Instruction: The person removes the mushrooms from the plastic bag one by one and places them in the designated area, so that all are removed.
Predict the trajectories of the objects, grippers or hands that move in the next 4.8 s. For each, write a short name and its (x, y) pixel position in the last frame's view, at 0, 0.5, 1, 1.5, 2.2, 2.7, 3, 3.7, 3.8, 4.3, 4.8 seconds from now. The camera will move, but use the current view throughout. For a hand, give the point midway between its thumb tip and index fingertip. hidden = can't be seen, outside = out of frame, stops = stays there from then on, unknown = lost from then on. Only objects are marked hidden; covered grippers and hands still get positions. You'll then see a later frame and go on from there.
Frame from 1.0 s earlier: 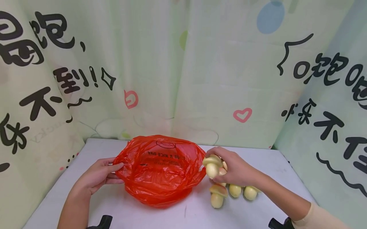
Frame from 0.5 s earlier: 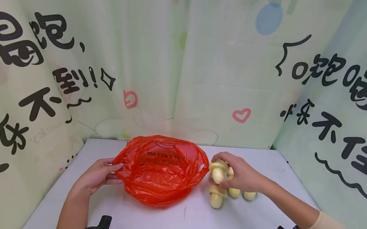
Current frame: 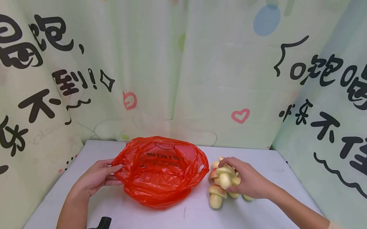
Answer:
cream toy mushroom: (226, 177) (233, 183) (237, 189) (238, 194) (235, 200) (234, 204) (234, 205) (232, 209) (231, 211) (231, 209) (232, 207)
right hand: (226, 176) (232, 181) (237, 188) (237, 194) (234, 200) (233, 204) (234, 205) (234, 205) (233, 205) (233, 205) (235, 203)

